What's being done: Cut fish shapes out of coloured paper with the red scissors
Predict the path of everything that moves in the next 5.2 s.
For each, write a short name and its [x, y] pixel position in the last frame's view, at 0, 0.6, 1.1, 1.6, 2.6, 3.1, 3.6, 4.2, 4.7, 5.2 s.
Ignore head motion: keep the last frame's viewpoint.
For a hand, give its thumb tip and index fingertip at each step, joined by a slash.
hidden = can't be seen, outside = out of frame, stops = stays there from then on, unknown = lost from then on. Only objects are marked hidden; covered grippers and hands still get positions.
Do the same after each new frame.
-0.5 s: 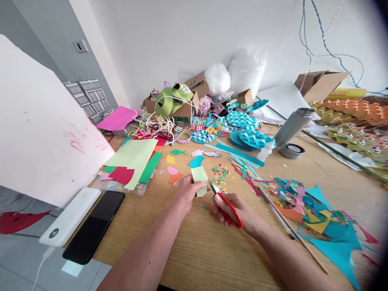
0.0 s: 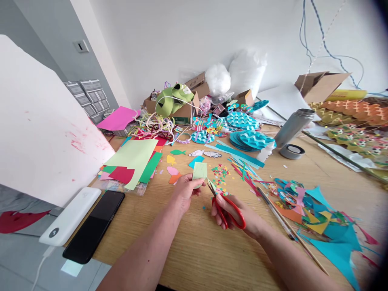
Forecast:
small light green paper piece: [199, 174] [201, 174] [205, 178] [207, 179] [209, 179] stops
left hand: [207, 179]/[204, 181] [207, 181]/[204, 185] [210, 186]/[208, 188] [212, 187]/[208, 190] [213, 189]/[209, 191] [211, 187]/[209, 189] stops

